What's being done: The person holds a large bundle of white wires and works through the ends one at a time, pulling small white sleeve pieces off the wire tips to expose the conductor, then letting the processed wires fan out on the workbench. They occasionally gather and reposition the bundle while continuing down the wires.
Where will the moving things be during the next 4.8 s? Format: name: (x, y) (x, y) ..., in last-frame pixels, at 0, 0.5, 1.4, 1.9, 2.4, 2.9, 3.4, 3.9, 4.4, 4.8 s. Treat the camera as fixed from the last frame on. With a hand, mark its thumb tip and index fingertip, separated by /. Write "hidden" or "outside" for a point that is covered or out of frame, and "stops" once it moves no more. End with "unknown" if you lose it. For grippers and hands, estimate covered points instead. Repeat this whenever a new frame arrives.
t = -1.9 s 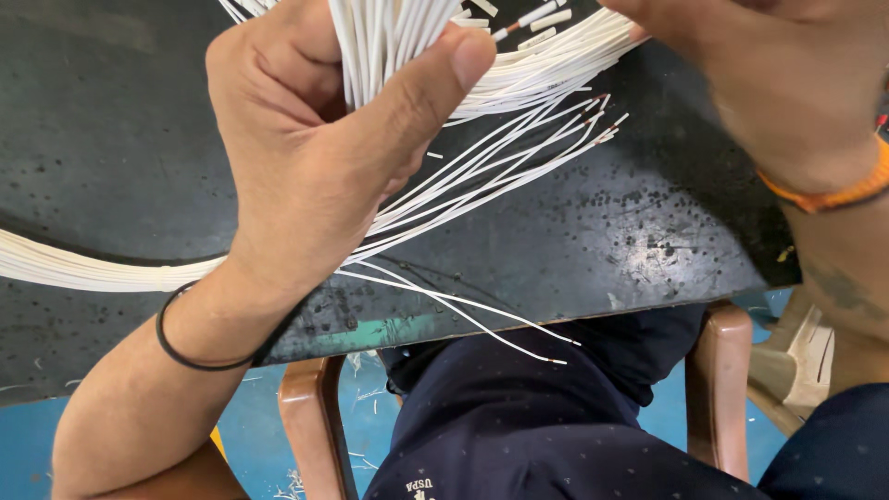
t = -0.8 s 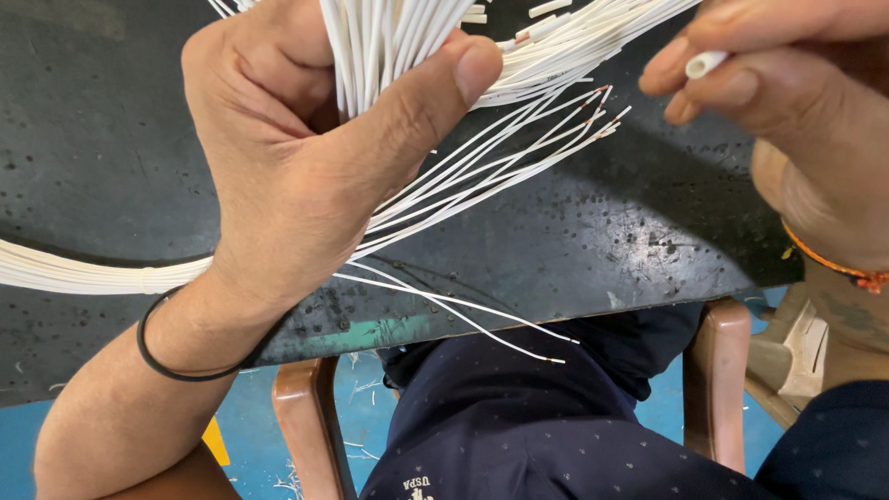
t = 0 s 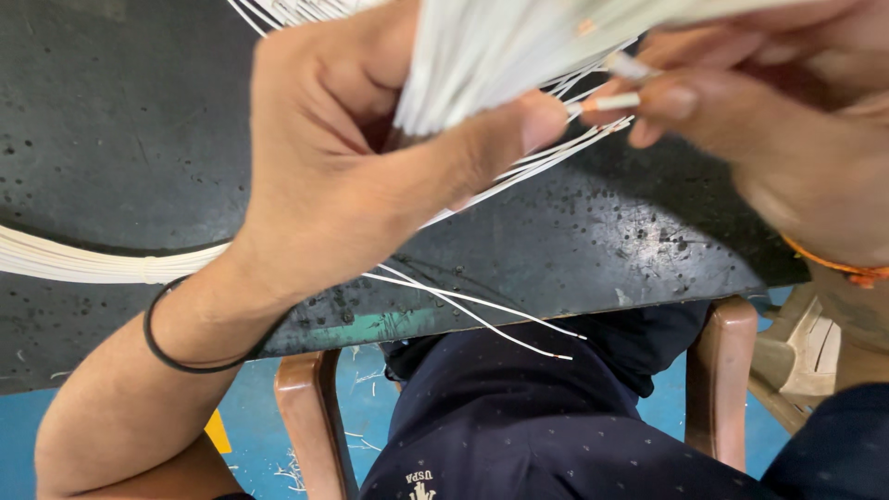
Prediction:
bundle of white wires: (451, 83) (487, 106) (450, 64) (463, 55) (459, 58) (468, 65) (471, 72) (474, 71) (479, 76) (486, 77)
small white sleeve: (629, 67) (644, 57) (674, 37) (680, 27) (685, 42) (677, 60) (660, 56) (672, 56) (641, 92) (601, 101)
single white wire: (600, 104) (604, 145) (599, 59) (603, 62) (602, 59) (612, 72) (612, 86) (612, 85) (584, 95) (548, 111)
left hand: (530, 115)/(512, 119) (538, 148)/(531, 148) (530, 81)/(516, 100) (543, 81)/(534, 82) (543, 78)/(529, 92) (547, 99)/(532, 97) (561, 102)/(547, 89) (554, 102)/(543, 85) (549, 100)/(545, 85) (508, 115)/(524, 28)
right hand: (664, 98)/(651, 88) (546, 184)/(537, 135) (745, 37)/(679, 51) (736, 20)/(711, 62) (763, 30)/(695, 73) (744, 45)/(685, 90) (731, 33)/(685, 71) (743, 28)/(689, 81) (643, 110)/(676, 73) (612, 105)/(628, 82)

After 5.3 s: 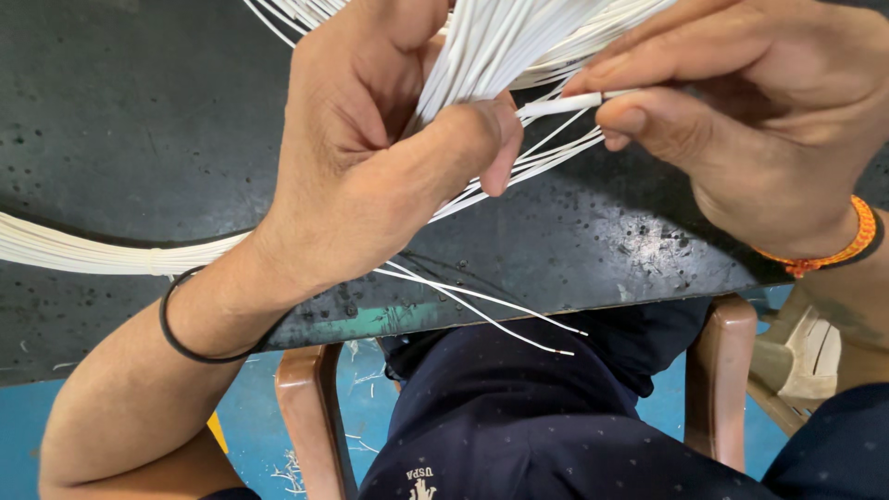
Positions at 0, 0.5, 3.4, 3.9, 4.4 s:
bundle of white wires: (479, 67) (219, 252) hidden hidden (129, 291)
small white sleeve: (567, 104) (598, 158) hidden hidden hidden
single white wire: (528, 111) (504, 156) (634, 104) (528, 157) (504, 188)
left hand: (473, 113)/(519, 39) (431, 34)/(472, 82) unknown
right hand: (616, 101)/(618, 66) (634, 169)/(646, 145) (835, 236)/(844, 230) (712, 181)/(715, 193) (637, 116)/(659, 89)

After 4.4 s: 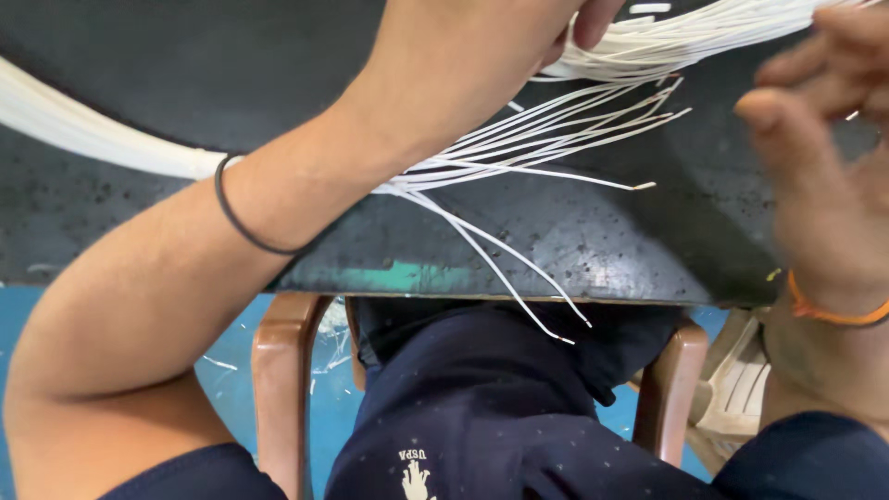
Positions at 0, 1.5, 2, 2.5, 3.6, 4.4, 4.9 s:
bundle of white wires: (195, 164) outside outside outside outside outside outside
small white sleeve: hidden hidden hidden (802, 55) (834, 31) (872, 56) outside
single white wire: hidden hidden hidden outside outside (813, 39) (809, 31)
left hand: outside/(576, 52) outside/(604, 27) outside/(615, 23) outside/(636, 13) outside (678, 32)/outside (678, 21)/outside

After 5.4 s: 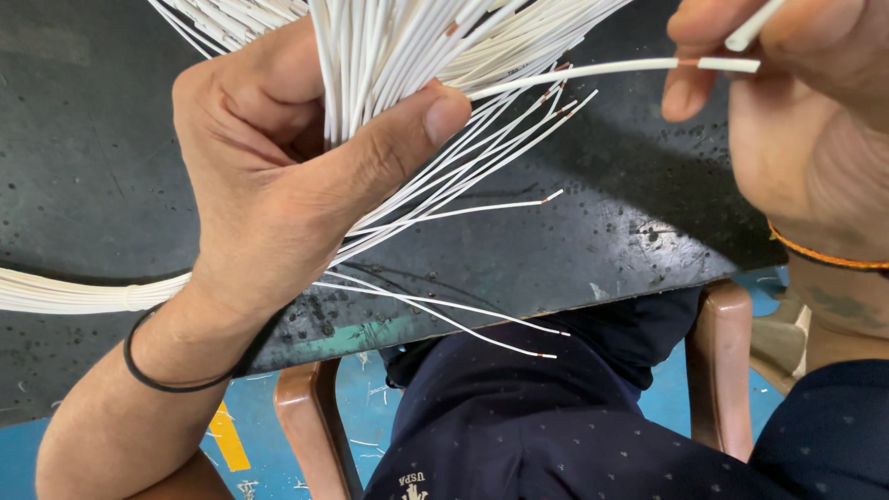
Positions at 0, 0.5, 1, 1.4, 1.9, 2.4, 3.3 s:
bundle of white wires: (375, 76) (374, 68) (372, 69) (371, 71) (374, 78) (377, 82) (398, 91)
small white sleeve: (753, 26) (791, 38) (792, 34) (797, 50) (746, 66) (741, 10) (744, 42)
single white wire: (604, 67) (605, 66) (605, 60) (603, 65) (596, 70) (593, 60) (590, 94)
left hand: (447, 112)/(433, 70) (443, 104)/(432, 75) (440, 99)/(431, 79) (438, 102)/(431, 75) (448, 108)/(436, 77) (453, 120)/(439, 94) (467, 140)/(461, 71)
right hand: (728, 72)/(717, 52) (730, 78)/(721, 57) (727, 81)/(725, 57) (730, 91)/(734, 66) (731, 101)/(737, 79) (717, 92)/(731, 69) (693, 97)/(710, 80)

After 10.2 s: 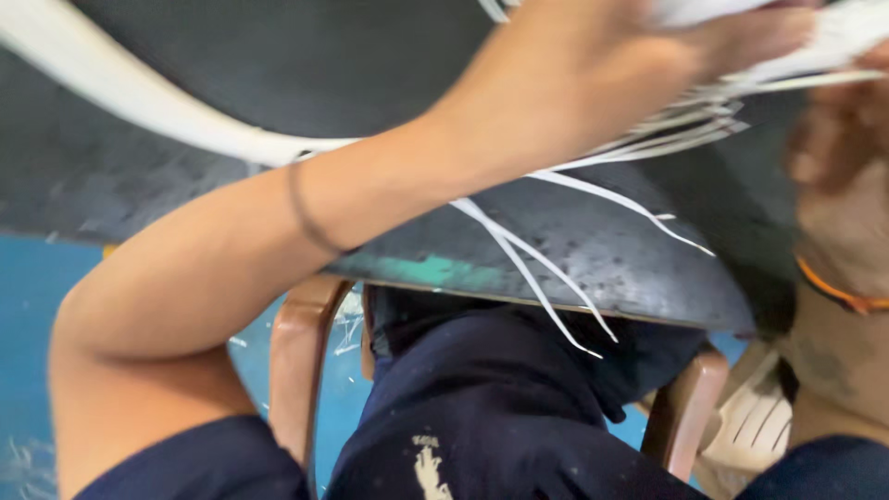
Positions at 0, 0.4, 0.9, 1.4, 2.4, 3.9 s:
bundle of white wires: (708, 11) (679, 66) (265, 165) (590, 29) (638, 26) (655, 57)
small white sleeve: hidden hidden hidden hidden (826, 123) (803, 165)
single white wire: hidden (788, 99) hidden hidden hidden (808, 129)
left hand: (758, 49)/(762, 44) (737, 120)/(714, 117) (655, 39)/(663, 72) (656, 45)/(670, 71) (685, 76)/(645, 100) (709, 111)/(653, 130)
right hand: (850, 93)/(813, 101) (868, 104)/(820, 114) (833, 58)/(801, 82) (871, 65)/(830, 91) (877, 161)/(820, 178) (797, 174)/(758, 199)

